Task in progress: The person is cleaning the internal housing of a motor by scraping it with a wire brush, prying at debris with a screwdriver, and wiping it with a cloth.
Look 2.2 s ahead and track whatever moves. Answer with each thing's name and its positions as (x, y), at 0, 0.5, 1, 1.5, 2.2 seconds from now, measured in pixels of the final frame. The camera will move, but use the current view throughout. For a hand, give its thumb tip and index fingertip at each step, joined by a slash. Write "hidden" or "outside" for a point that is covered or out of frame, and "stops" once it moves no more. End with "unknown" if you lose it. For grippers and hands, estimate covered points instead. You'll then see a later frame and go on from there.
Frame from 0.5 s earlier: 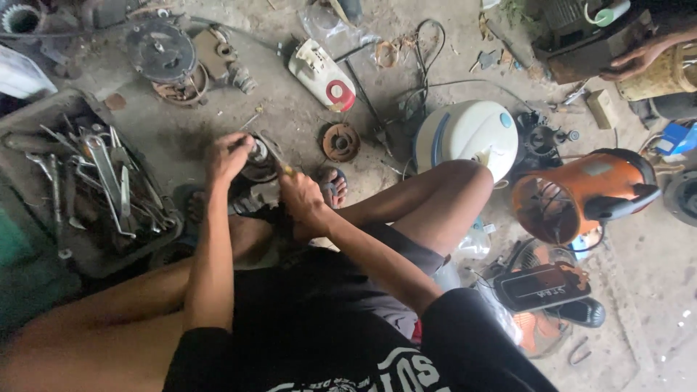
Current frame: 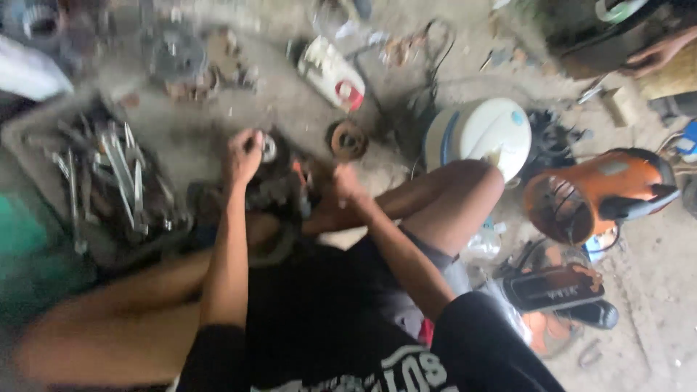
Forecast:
yellow-handled knife: (325, 169) (346, 145) (336, 150) (333, 153) (333, 158)
left hand: (262, 139)/(257, 139) (292, 184)/(274, 164) (298, 168)/(277, 149) (289, 179)/(284, 161) (265, 183)/(258, 175)
right hand: (331, 180)/(328, 175) (351, 174)/(350, 151) (341, 177)/(339, 155) (339, 178)/(336, 156) (340, 178)/(341, 160)

